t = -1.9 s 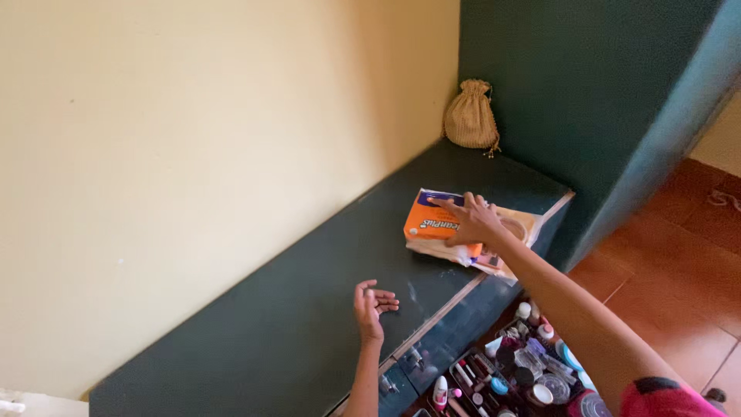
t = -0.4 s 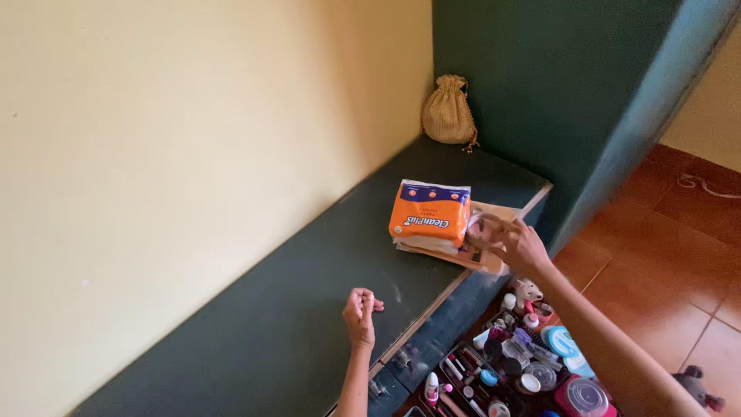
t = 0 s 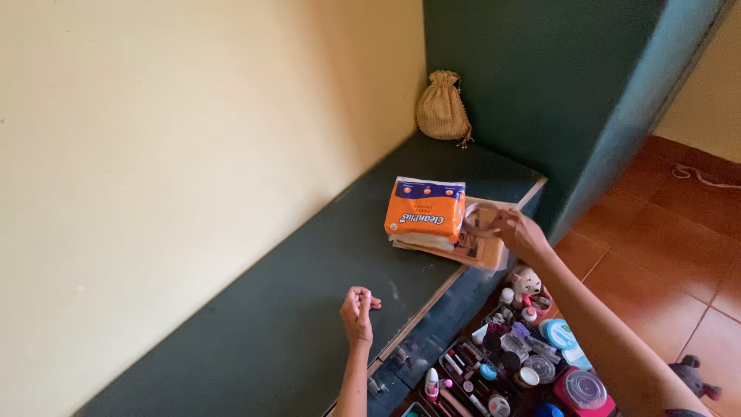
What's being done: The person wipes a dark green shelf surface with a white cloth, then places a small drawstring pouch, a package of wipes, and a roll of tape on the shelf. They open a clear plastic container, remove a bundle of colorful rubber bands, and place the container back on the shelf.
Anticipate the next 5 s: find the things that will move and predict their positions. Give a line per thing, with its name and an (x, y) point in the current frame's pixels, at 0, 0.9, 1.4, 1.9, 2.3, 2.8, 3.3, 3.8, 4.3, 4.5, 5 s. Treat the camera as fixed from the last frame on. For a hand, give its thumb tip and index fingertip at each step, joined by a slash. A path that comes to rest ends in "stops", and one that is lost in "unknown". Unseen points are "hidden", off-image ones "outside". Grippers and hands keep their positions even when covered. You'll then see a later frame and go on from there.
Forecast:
orange CleanPlus wipes package: (425, 212) (425, 216) (428, 212) (432, 207) (430, 207) (438, 196) (466, 160) stops
roll of tape: (483, 219) (485, 217) (485, 217) (485, 217) (485, 217) (493, 203) (520, 172) stops
flat peach printed packet: (476, 249) (476, 249) (476, 249) (476, 249) (494, 234) (496, 224) (513, 191) (513, 194) (513, 197) (515, 198) (510, 192)
left hand: (366, 291)/(370, 293) (362, 293)/(367, 295) (366, 291)/(370, 294) (366, 287)/(371, 290) (366, 287)/(370, 291) (368, 288)/(357, 289) stops
right hand: (494, 233)/(488, 225) (450, 222)/(451, 220) (405, 237)/(392, 217) (395, 233)/(385, 210) (449, 254)/(462, 241) (478, 246)/(472, 235) (489, 205)/(494, 207) (489, 202)/(494, 205) (492, 208)/(495, 209) (492, 212)/(494, 206) (480, 195)/(490, 168)

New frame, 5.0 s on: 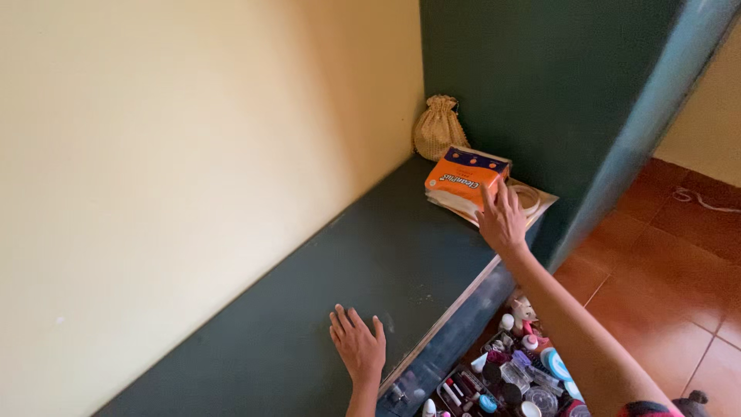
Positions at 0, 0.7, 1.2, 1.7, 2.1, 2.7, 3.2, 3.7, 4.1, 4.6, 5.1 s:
left hand: (373, 317)/(347, 310) (373, 314)/(348, 307) (374, 311)/(348, 304) (381, 308)/(354, 298) (374, 309)/(346, 299) (363, 307)/(341, 298) (482, 344)/(503, 336) (537, 416)/(550, 377) (429, 318)/(413, 290) (387, 293)/(349, 273) (378, 293)/(353, 279)
right hand: (476, 217)/(485, 190) (428, 289)/(440, 257) (444, 301)/(455, 269) (577, 357)/(559, 330) (572, 364)/(566, 352) (563, 368)/(557, 358) (567, 379)/(559, 364) (527, 386)/(521, 374) (523, 394)/(517, 384) outside (574, 399)/(564, 371)

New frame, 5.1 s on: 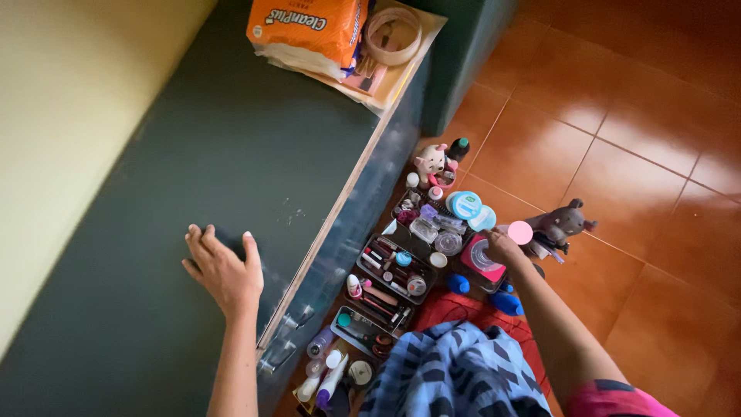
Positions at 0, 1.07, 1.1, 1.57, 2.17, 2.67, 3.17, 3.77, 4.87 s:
clear plastic container with lid: (485, 254) (410, 169) (390, 174) (263, 217) (262, 211) stops
bundle of colorful bands: hidden (406, 173) (385, 178) (266, 217) (268, 210) stops
jar with black lid: (531, 271) (531, 271) (531, 271) (531, 271) (532, 267) (530, 266) (489, 210) (273, 129) outside
left hand: (245, 235)/(207, 227) (244, 242)/(204, 232) (244, 242)/(205, 232) (225, 251)/(213, 234) (225, 255)/(206, 237) (224, 243)/(198, 227) (236, 256)/(214, 248) (235, 235)/(198, 251) (234, 222)/(199, 238)
right hand: (482, 247)/(473, 225) (398, 205)/(417, 155) (383, 213)/(398, 161) (273, 260)/(271, 215) (526, 262)/(546, 256) (517, 263)/(532, 256) (489, 223)/(492, 183) (284, 135)/(262, 103) outside

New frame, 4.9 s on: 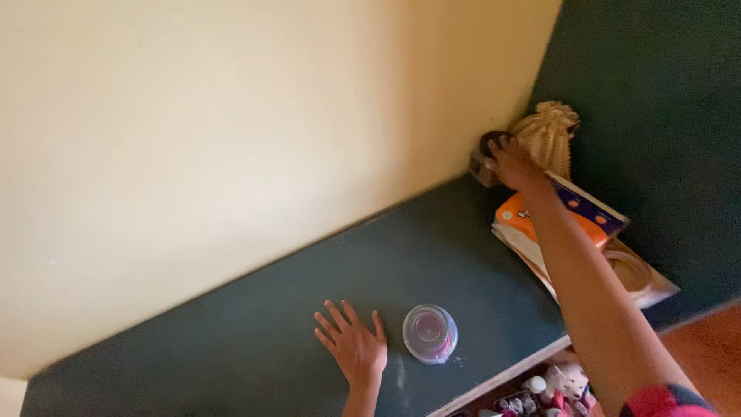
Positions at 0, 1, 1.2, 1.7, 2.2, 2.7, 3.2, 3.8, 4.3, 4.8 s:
tall pink bottle: outside outside outside outside outside outside outside (501, 352) (509, 337) (513, 187)
left hand: (372, 313)/(339, 304) (380, 308)/(335, 293) (383, 315)/(337, 295) (364, 329)/(349, 305) (352, 328)/(351, 311) (354, 332)/(350, 316) (385, 347)/(364, 320) (386, 348)/(362, 318) (383, 328)/(346, 305) (385, 328)/(348, 306)
right hand: (492, 158)/(493, 136) outside outside outside outside outside outside (491, 349)/(543, 312) (488, 351)/(556, 305) (502, 201)/(535, 171)

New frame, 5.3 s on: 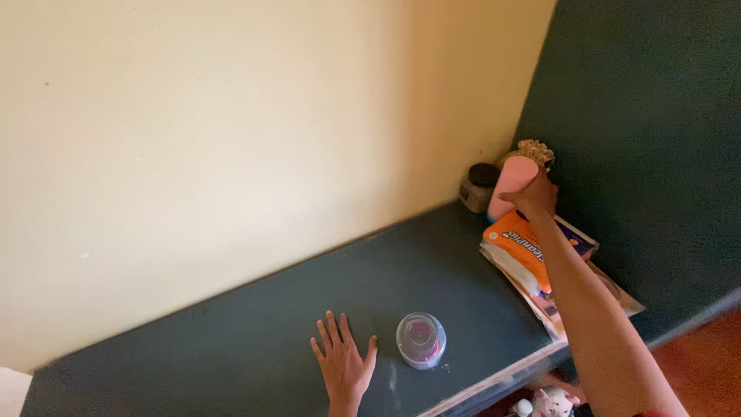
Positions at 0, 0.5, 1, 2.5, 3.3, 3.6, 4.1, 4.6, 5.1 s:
clear plastic container with lid: (420, 341) (420, 341) (420, 341) (393, 380) (395, 387) (393, 391) (381, 395) (371, 391) (373, 390)
bundle of colorful bands: (423, 342) (423, 342) (423, 342) hidden hidden hidden hidden (368, 395) (370, 396)
left hand: (372, 337)/(338, 316) (371, 337)/(337, 316) (364, 339)/(331, 316) (379, 401)/(369, 345) (387, 385)/(374, 348) (387, 387)/(374, 353) (380, 397)/(371, 363) (387, 413)/(371, 365) (391, 413)/(371, 365)
right hand: (503, 177)/(534, 156) (504, 181)/(542, 163) (464, 364)/(476, 332) (387, 396)/(384, 361) (382, 410)/(388, 378) (381, 411)/(388, 382) (384, 416)/(384, 382) (387, 407)/(407, 391) (386, 407)/(405, 399)

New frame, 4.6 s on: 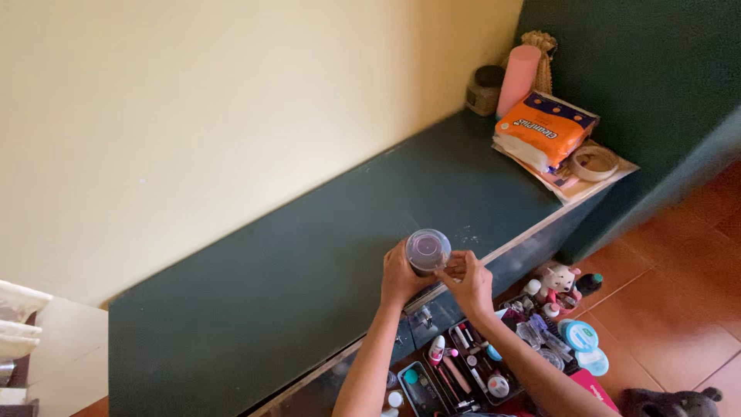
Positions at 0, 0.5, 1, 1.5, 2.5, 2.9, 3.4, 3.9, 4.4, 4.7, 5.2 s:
clear plastic container with lid: (427, 253) (429, 252) (434, 256) (437, 257) (433, 257) (432, 258) (437, 256) (425, 242) (435, 236) stops
bundle of colorful bands: (427, 254) (428, 254) (433, 257) (436, 254) (433, 254) (433, 256) (439, 246) (524, 260) (547, 289) (538, 297) (531, 313)
left hand: (442, 274)/(420, 241) (445, 273)/(420, 241) (444, 272)/(425, 242) (445, 281)/(422, 243) (441, 281)/(423, 242) (441, 281)/(425, 244) (442, 276)/(425, 240) (441, 265)/(400, 228) (498, 291)/(496, 285) (509, 294)/(510, 276) (525, 305)/(514, 273)
right hand: (440, 272)/(454, 256) (439, 272)/(455, 262) (441, 276)/(450, 260) (441, 232)/(435, 218) (421, 281)/(440, 269) (435, 281)/(439, 267) (437, 262)/(442, 248) (522, 247)/(508, 243) (544, 291)/(530, 278) (525, 314)/(526, 307) (528, 332)/(532, 334)

